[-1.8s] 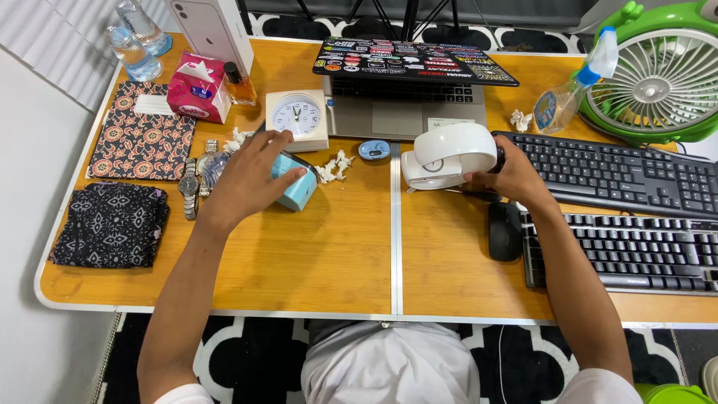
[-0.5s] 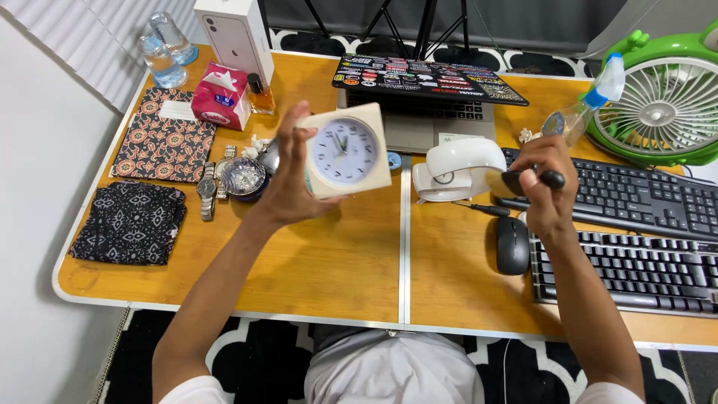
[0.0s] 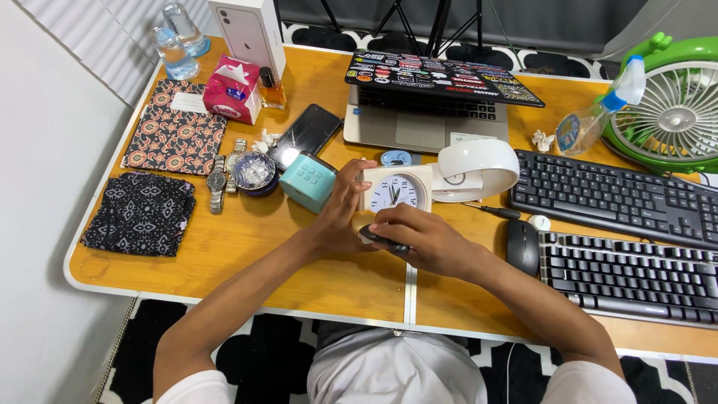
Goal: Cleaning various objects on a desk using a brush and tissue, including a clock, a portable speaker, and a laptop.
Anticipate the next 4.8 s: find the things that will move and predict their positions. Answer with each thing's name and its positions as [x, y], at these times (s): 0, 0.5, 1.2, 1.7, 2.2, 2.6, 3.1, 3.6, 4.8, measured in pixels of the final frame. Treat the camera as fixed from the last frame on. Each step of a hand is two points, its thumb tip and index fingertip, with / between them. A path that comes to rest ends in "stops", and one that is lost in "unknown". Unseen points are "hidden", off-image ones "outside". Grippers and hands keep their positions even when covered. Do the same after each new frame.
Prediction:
cream square alarm clock: [395, 195] [387, 194] [386, 197] [391, 215] [386, 211] [373, 199] [373, 199] [396, 213] [392, 224]
black-handled brush with tan bristles: [383, 239] [390, 232] [391, 234] [423, 190] [425, 187] [418, 198] [412, 223] [387, 241] [387, 244]
left hand: [392, 246]/[368, 184] [385, 238]/[359, 186] [388, 238]/[353, 185] [388, 257]/[370, 207] [386, 255]/[372, 208] [377, 240]/[350, 191] [376, 246]/[349, 195] [389, 260]/[377, 210] [388, 269]/[374, 220]
right hand: [380, 248]/[373, 230] [387, 246]/[379, 227] [386, 249]/[385, 232] [410, 194]/[420, 180] [413, 195]/[423, 180] [411, 207]/[417, 193] [404, 235]/[408, 220] [381, 253]/[381, 235] [382, 251]/[381, 234]

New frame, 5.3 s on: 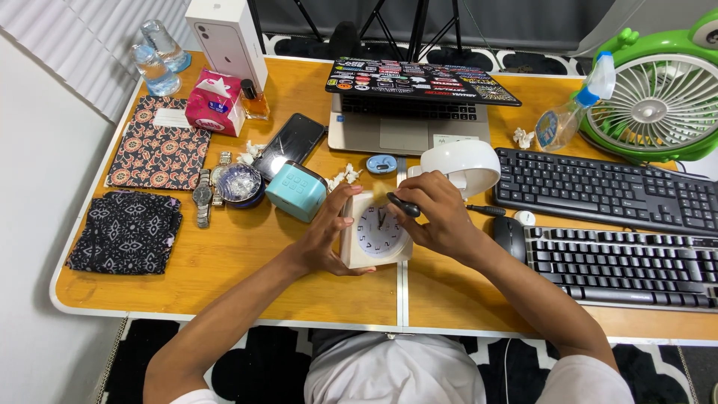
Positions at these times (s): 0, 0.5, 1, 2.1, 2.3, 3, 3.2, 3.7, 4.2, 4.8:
cream square alarm clock: [378, 229] [380, 241] [380, 223] [404, 206] [404, 205] [406, 213] [383, 190] [397, 245] [378, 184] [395, 200]
black-handled brush with tan bristles: [398, 203] [395, 215] [441, 179] [441, 203] [445, 197] [447, 198] [447, 207] [439, 197] [460, 197] [467, 185]
left hand: [375, 272]/[352, 223] [377, 276]/[367, 235] [369, 271]/[354, 229] [404, 225]/[410, 163] [404, 228]/[411, 169] [405, 231]/[411, 173] [381, 208]/[387, 147] [387, 247]/[386, 212] [364, 161]/[376, 130] [381, 158]/[394, 155]
right hand: [391, 209]/[398, 194] [385, 224]/[392, 208] [431, 180]/[424, 174] [418, 221]/[416, 190] [422, 207]/[421, 183] [422, 207]/[420, 185] [429, 227]/[421, 203] [417, 208]/[419, 184] [428, 199]/[442, 175] [438, 181]/[451, 162]

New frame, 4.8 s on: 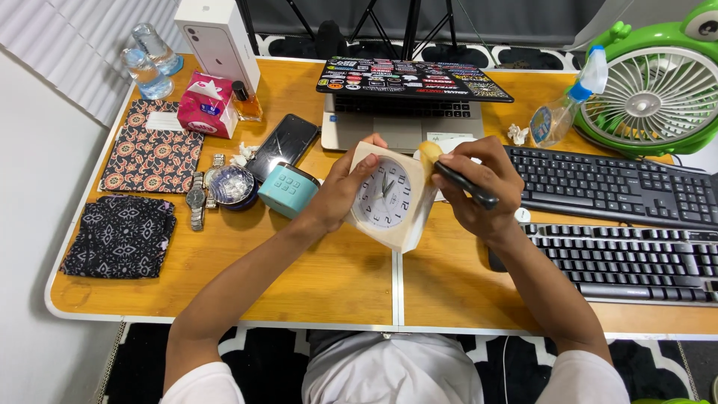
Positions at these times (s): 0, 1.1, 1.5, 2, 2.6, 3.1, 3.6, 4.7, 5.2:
cream square alarm clock: [389, 196] [385, 153] [400, 174] [398, 177] [382, 150] [385, 176] [382, 149] [379, 163] [391, 210]
black-handled brush with tan bristles: [459, 180] [429, 230] [471, 184] [482, 177] [433, 216] [461, 179] [441, 193] [459, 201] [476, 177]
left hand: [374, 155]/[387, 151] [353, 144]/[375, 139] [374, 156]/[392, 160] [371, 155]/[396, 159] [346, 137]/[370, 134] [366, 162]/[377, 147] [354, 150]/[377, 140] [346, 155]/[375, 146] [382, 189]/[394, 156]
right hand: [430, 176]/[442, 157] [404, 232]/[407, 214] [443, 177]/[457, 162] [453, 173]/[468, 153] [408, 220]/[415, 197] [432, 182]/[444, 159] [423, 180]/[432, 173] [430, 210]/[434, 187] [455, 191]/[450, 173]

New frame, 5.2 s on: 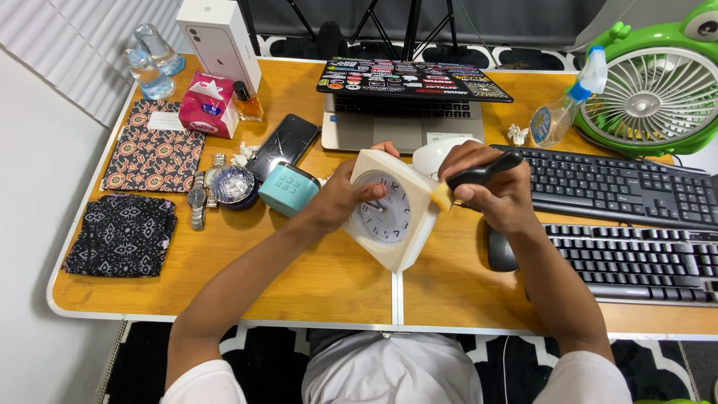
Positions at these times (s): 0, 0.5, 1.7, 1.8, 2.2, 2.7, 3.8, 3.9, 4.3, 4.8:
cream square alarm clock: [390, 210] [396, 246] [385, 262] [385, 262] [384, 264] [381, 260] [383, 276] stops
black-handled brush with tan bristles: [476, 177] [435, 198] [427, 221] [427, 221] [431, 224] [439, 216] [430, 221] stops
left hand: [382, 190]/[394, 157] [393, 252]/[411, 207] [383, 267]/[403, 227] [383, 268]/[403, 224] [381, 268]/[408, 220] [380, 266]/[406, 209] [383, 281]/[412, 198] stops
right hand: [455, 191]/[450, 173] [415, 214]/[412, 193] [409, 240]/[406, 219] [410, 241]/[405, 221] [411, 237]/[412, 224] [422, 230]/[419, 219] [412, 238]/[408, 221] stops

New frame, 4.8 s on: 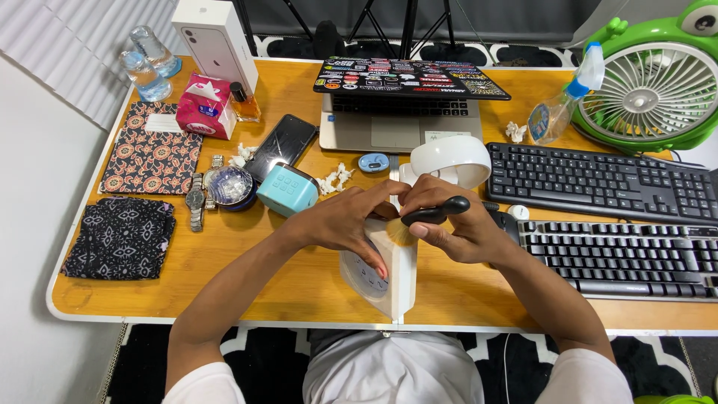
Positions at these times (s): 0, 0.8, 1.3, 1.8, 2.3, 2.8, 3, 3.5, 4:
cream square alarm clock: [381, 270] [382, 270] [382, 271] [381, 271] [380, 271] [364, 248] [374, 268] [360, 251] [370, 268]
black-handled brush with tan bristles: [430, 214] [429, 213] [430, 212] [429, 213] [423, 233] [410, 286] [430, 238] [414, 288] [427, 243]
left hand: [383, 277]/[412, 191] [383, 277]/[411, 192] [383, 276]/[410, 192] [384, 276]/[411, 192] [382, 275]/[412, 189] [363, 251]/[383, 164] [371, 269]/[400, 176] [358, 254]/[384, 165] [371, 272]/[406, 180]
right hand: [412, 233]/[407, 216] [413, 232]/[406, 216] [414, 232]/[406, 216] [414, 231]/[407, 215] [410, 252]/[403, 233] [399, 289]/[385, 266] [406, 255]/[402, 231] [407, 284]/[390, 267] [406, 247]/[406, 232]

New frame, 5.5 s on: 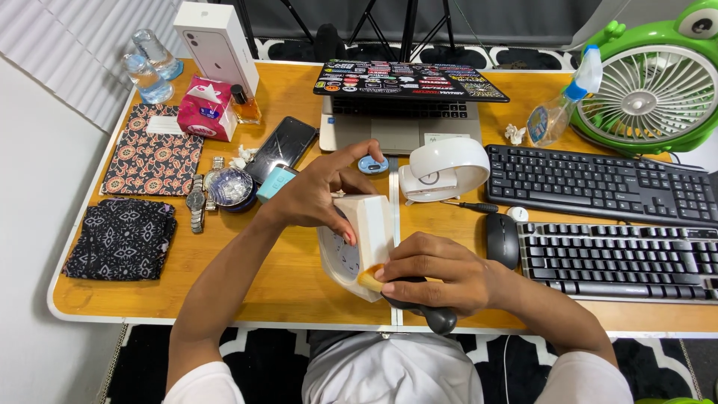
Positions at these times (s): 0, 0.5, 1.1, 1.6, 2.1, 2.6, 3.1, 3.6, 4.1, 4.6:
cream square alarm clock: [357, 245] [357, 245] [365, 258] [358, 257] [361, 247] [366, 259] [360, 236] [364, 240] [364, 241] [365, 257]
black-handled brush with tan bristles: [409, 300] [413, 297] [417, 238] [416, 234] [417, 250] [422, 216] [414, 255] [419, 229] stops
left hand: [353, 248]/[377, 164] [354, 248]/[380, 165] [364, 261]/[400, 171] [359, 255]/[392, 174] [360, 248]/[391, 175] [366, 257]/[402, 182] [354, 233]/[383, 161] [361, 236]/[391, 166] [361, 235]/[391, 166] [367, 257]/[402, 180]
right hand: [394, 301]/[384, 285] [401, 309]/[387, 285] [397, 240]/[397, 223] [401, 249]/[397, 228] [399, 254]/[398, 238] [400, 228]/[403, 206] [402, 267]/[396, 248] [401, 243]/[402, 220] [401, 245]/[402, 221] [402, 243]/[399, 226]

